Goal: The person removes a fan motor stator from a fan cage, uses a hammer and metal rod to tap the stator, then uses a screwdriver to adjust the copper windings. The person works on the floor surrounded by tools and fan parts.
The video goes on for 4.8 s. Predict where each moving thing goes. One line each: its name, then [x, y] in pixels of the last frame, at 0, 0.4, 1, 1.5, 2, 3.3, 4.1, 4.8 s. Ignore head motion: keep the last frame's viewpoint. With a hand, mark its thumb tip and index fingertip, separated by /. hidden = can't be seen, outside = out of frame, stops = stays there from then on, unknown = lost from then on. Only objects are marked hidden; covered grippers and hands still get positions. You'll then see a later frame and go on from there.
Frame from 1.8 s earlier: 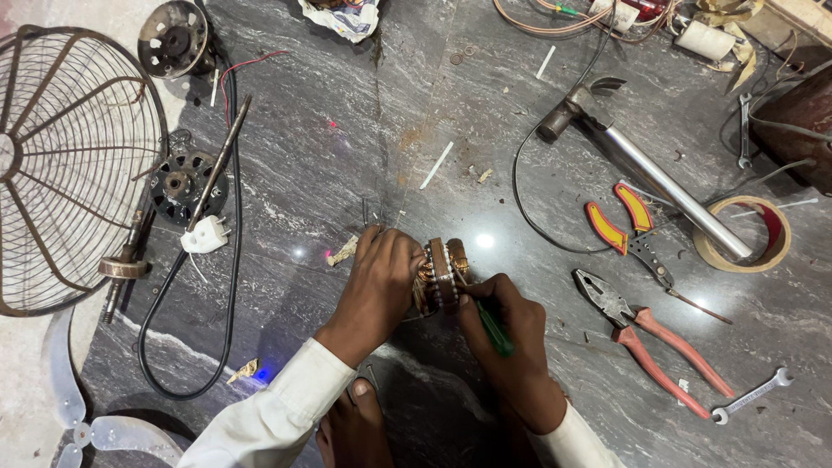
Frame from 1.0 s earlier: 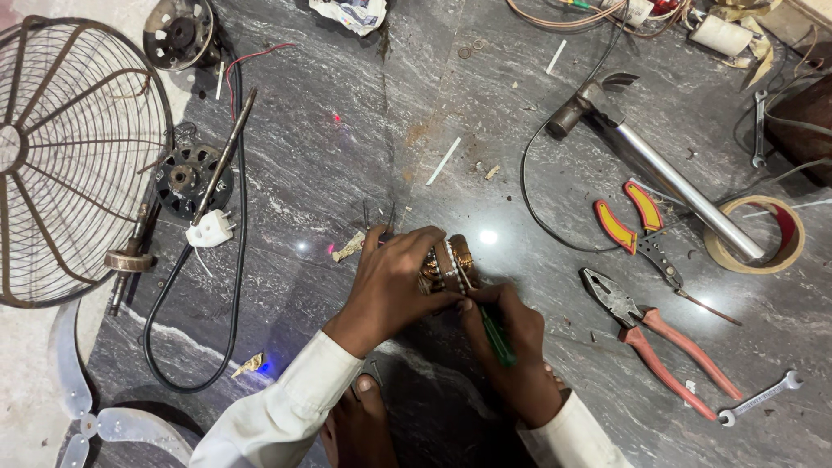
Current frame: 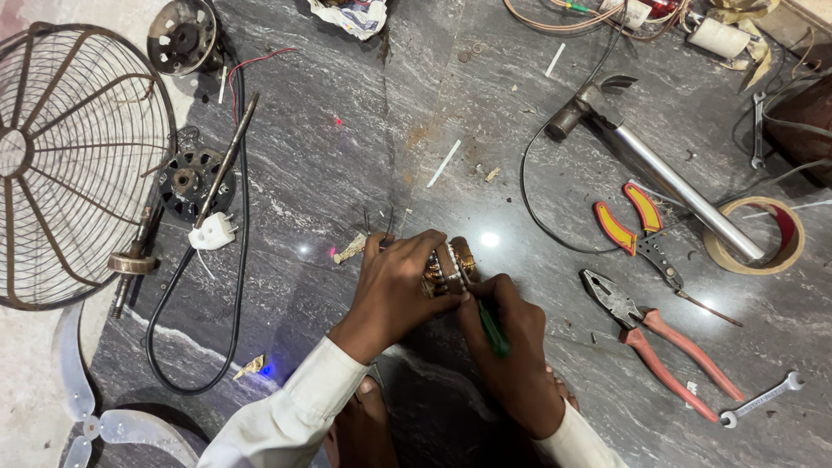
green-handled screwdriver: [481, 308] [481, 320] [491, 313] [488, 310] [491, 310] [498, 300] [504, 303] [506, 304]
right hand: [465, 298]/[474, 296] [464, 302]/[473, 301] [474, 299]/[475, 293] [471, 298]/[478, 293] [473, 298]/[478, 293] [479, 289]/[478, 289] [488, 290]/[487, 290] [489, 294]/[488, 290]

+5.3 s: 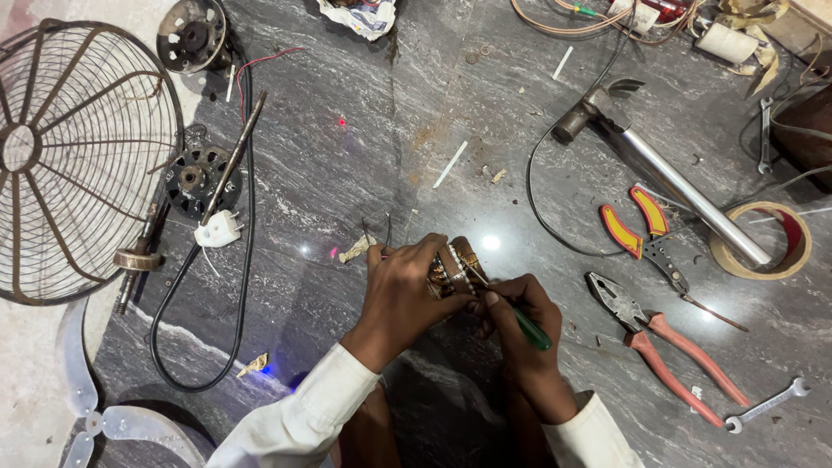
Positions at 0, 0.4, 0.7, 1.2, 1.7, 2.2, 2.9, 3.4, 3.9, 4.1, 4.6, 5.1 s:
green-handled screwdriver: [510, 307] [512, 306] [514, 311] [508, 308] [542, 269] [538, 230] [538, 230] [535, 233] [502, 303] [494, 307] [478, 306] [477, 296]
right hand: [492, 294]/[490, 293] [497, 296]/[496, 294] [499, 299]/[500, 299] [492, 297]/[492, 295] [534, 279]/[536, 254] [471, 282]/[464, 249] [468, 283]/[463, 253] [522, 247]/[542, 247] [510, 329]/[506, 296] [497, 331]/[492, 298] [482, 329]/[479, 300] [483, 329]/[472, 310]

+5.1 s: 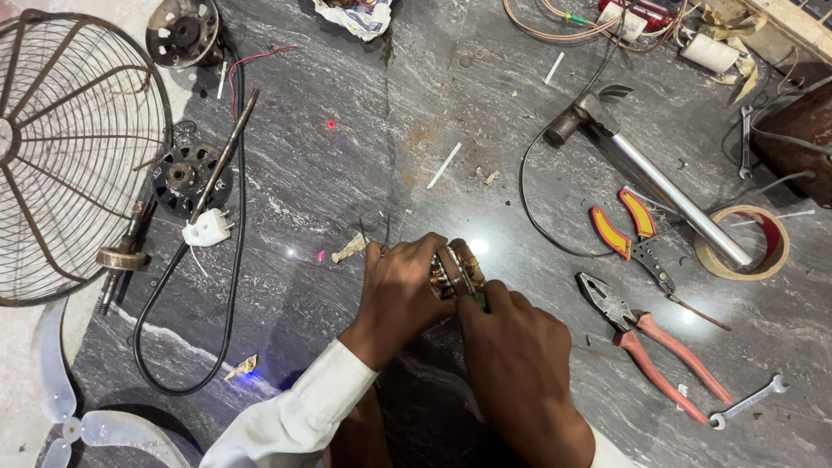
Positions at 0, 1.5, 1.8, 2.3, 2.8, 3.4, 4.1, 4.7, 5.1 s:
green-handled screwdriver: [474, 294] [488, 304] [483, 302] [492, 299] [520, 242] stops
left hand: [467, 302]/[443, 243] [472, 303]/[437, 240] [471, 305]/[436, 239] [437, 281]/[422, 260] [426, 272]/[421, 270] [423, 268]/[420, 267] [430, 277]/[428, 271] [430, 278]/[428, 269] [428, 271]/[426, 267]
right hand: [479, 326]/[468, 307] [486, 337]/[476, 306] [486, 338]/[477, 308] [493, 335]/[485, 305] [512, 282]/[521, 248] [454, 254]/[451, 238] [469, 262]/[464, 256] [471, 273]/[465, 256] [472, 271]/[465, 254]

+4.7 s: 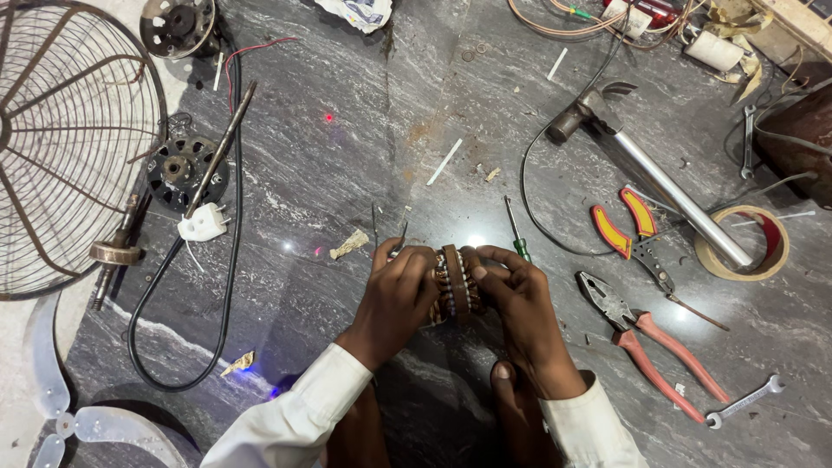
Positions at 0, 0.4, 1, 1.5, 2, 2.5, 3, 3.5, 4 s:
green-handled screwdriver: [517, 239] [517, 239] [523, 244] [534, 255] [525, 302] [503, 298] [511, 265] [518, 246] [509, 279]
left hand: [434, 274]/[433, 266] [433, 267]/[431, 264] [427, 244]/[428, 244] [432, 239]/[432, 238] [476, 306]/[449, 229] [475, 306]/[453, 234] stops
right hand: [475, 270]/[469, 253] [477, 269]/[469, 251] [517, 256]/[542, 236] [539, 284]/[529, 241] [512, 297]/[510, 286] [490, 296]/[487, 283] [495, 260]/[485, 268] [500, 246]/[494, 263] [493, 279]/[487, 274]

